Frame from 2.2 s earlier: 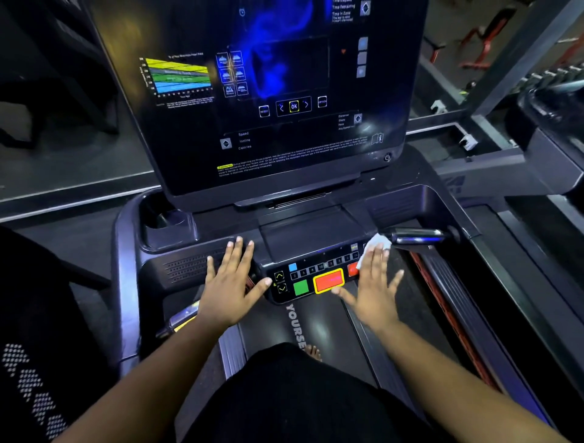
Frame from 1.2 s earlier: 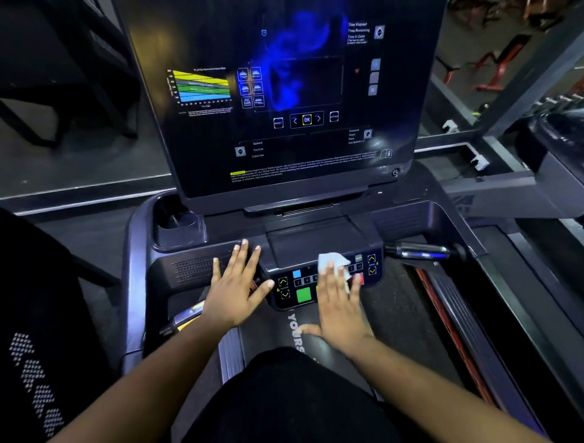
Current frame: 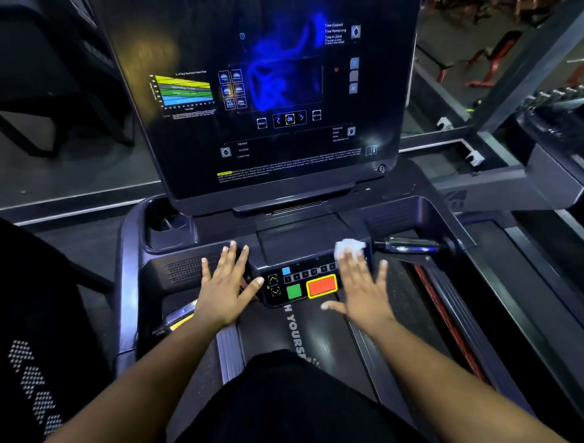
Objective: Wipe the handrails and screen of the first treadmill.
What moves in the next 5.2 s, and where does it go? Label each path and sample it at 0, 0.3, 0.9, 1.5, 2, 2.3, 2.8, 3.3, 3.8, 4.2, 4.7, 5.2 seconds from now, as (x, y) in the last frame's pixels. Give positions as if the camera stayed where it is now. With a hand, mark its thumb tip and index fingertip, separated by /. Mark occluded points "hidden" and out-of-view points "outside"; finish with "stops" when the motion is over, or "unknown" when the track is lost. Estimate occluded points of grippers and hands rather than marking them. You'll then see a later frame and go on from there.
white cleaning wipe: (349, 248) (370, 272) (300, 251) (315, 241) (338, 234) (351, 228) (349, 233) (360, 224) (358, 237) (349, 247) (277, 265) (349, 237)
left hand: (260, 278)/(245, 246) (260, 278)/(245, 246) (259, 276)/(246, 245) (277, 281)/(246, 251) (316, 282)/(290, 247) (320, 281)/(292, 248) (322, 282)/(294, 248) (323, 284)/(294, 250) (324, 288)/(296, 251) (309, 298)/(280, 262) (279, 318)/(246, 279) (286, 310)/(263, 266)
right hand: (321, 303)/(344, 255) (323, 312)/(363, 275) (280, 314)/(297, 260) (310, 289)/(308, 238) (326, 281)/(322, 232) (341, 274)/(340, 228) (341, 280)/(341, 232) (352, 268)/(350, 219) (362, 307)/(352, 251) (368, 319)/(350, 261) (296, 333)/(274, 275) (329, 289)/(340, 239)

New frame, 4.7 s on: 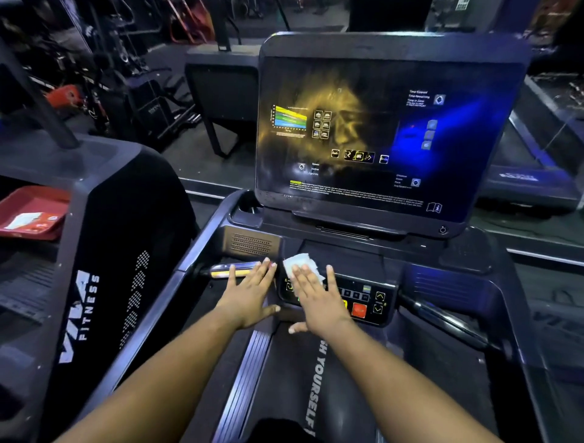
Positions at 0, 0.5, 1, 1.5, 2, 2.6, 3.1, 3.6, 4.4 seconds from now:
white cleaning wipe: (300, 265) (376, 275) (386, 282) (456, 381) (450, 371) (426, 305) (440, 311) (427, 311) (238, 267)
left hand: (279, 305)/(271, 262) (288, 302)/(288, 259) (332, 310)/(332, 267) (444, 378)/(434, 370) (406, 340)/(409, 332) (391, 322)/(409, 276) (385, 325)/(409, 276) (369, 312)/(385, 266) (204, 298)/(204, 260)
right hand: (288, 329)/(294, 271) (335, 311)/(368, 275) (386, 294)/(382, 286) (458, 378)/(454, 368) (462, 379)/(459, 376) (395, 323)/(419, 300) (402, 320)/(429, 304) (435, 332)/(432, 302) (235, 295)/(231, 263)

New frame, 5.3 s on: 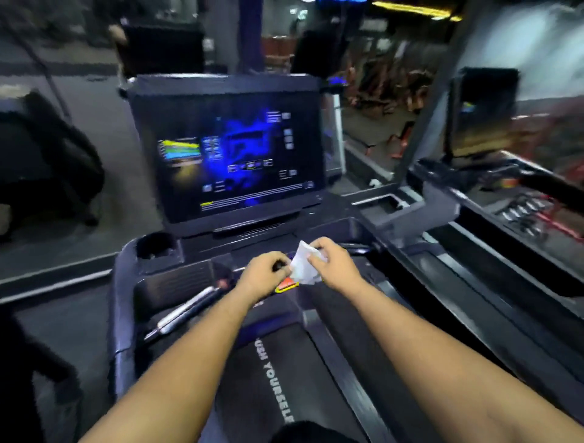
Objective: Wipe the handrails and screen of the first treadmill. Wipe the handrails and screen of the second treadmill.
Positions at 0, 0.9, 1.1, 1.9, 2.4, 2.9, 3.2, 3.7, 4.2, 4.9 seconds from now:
white cleaning wipe: (306, 263) outside outside hidden hidden outside outside outside outside outside
left hand: (288, 269)/(289, 268) outside outside unknown
right hand: (309, 259)/(310, 255) outside unknown

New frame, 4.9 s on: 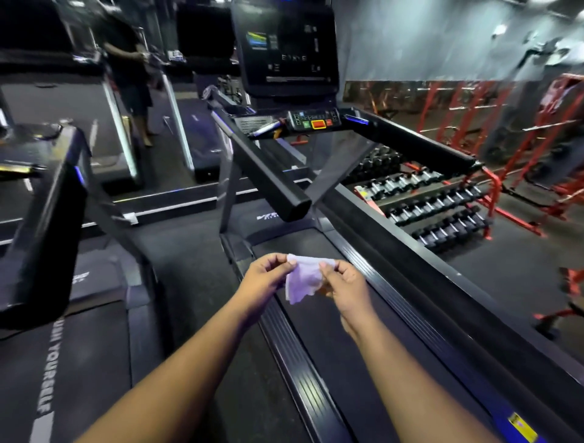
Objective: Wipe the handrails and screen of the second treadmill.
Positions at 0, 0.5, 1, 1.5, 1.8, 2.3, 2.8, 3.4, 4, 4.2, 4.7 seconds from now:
white cleaning wipe: (306, 277) (291, 199) (308, 148) (320, 154) (303, 159) (296, 184) (297, 180) (271, 160) (267, 163) (278, 168) (275, 166)
left hand: (295, 267)/(296, 265) (281, 193)/(280, 192) (304, 144)/(308, 143) (319, 147)/(325, 152) (296, 163)/(303, 160) (270, 172)/(295, 171) (262, 173)/(283, 165) (254, 169)/(271, 159) stops
right hand: (321, 269)/(318, 272) (299, 198)/(310, 173) (320, 139)/(320, 143) (317, 150)/(323, 147) (306, 159)/(306, 156) (270, 184)/(299, 190) (278, 170)/(312, 194) (255, 156)/(286, 169) (245, 164)/(275, 171) (263, 157)/(295, 179) (264, 159)/(291, 172)

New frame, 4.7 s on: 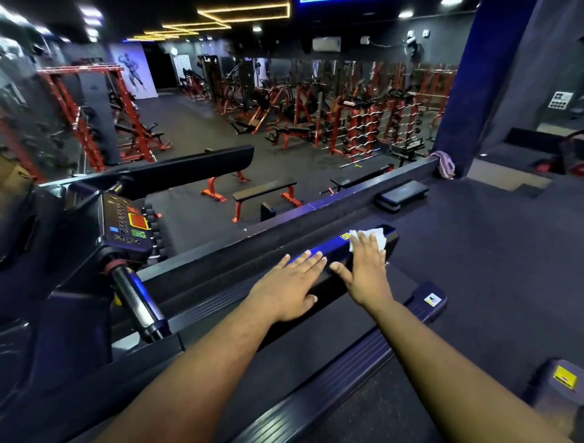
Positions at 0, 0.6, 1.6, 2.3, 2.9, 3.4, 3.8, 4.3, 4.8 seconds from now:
white cleaning wipe: (368, 238) (358, 265) (362, 264) (375, 233) (338, 251) (326, 255) (325, 257) (323, 263) (282, 280)
left hand: (315, 294)/(324, 254) (314, 293)/(324, 254) (316, 293)/(325, 253) (291, 311)/(292, 265) (242, 346)/(245, 286) (231, 356)/(231, 292) (235, 352)/(235, 288) (216, 377)/(226, 303) (188, 389)/(185, 306)
right hand: (330, 261)/(353, 233) (326, 273)/(354, 259) (328, 265)/(359, 258) (349, 251)/(364, 229) (299, 279)/(326, 247) (286, 280)/(314, 254) (288, 291)/(313, 257) (284, 290)/(318, 256) (232, 313)/(275, 271)

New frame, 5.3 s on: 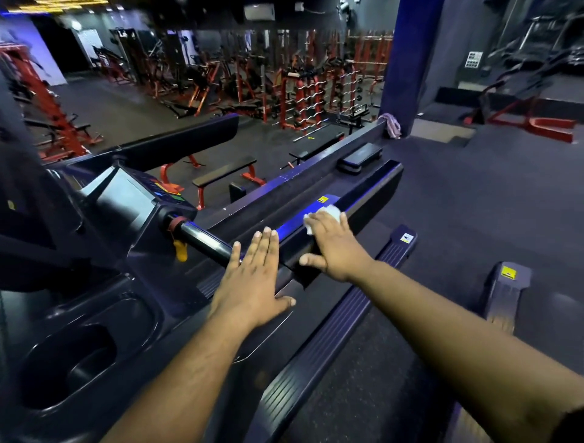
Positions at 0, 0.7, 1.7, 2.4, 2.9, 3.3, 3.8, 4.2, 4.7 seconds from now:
white cleaning wipe: (324, 216) (307, 247) (331, 259) (305, 236) (320, 223) (309, 231) (310, 241) (326, 219) (329, 223)
left hand: (297, 293)/(270, 227) (290, 306)/(270, 226) (292, 302)/(276, 228) (296, 305)/(275, 227) stops
right hand: (296, 259)/(305, 220) (276, 312)/(294, 245) (304, 258)/(328, 251) (283, 295)/(286, 242) (300, 277)/(302, 228) (294, 290)/(293, 236) (277, 300)/(292, 243) (299, 260)/(306, 220) (296, 262)/(313, 221)

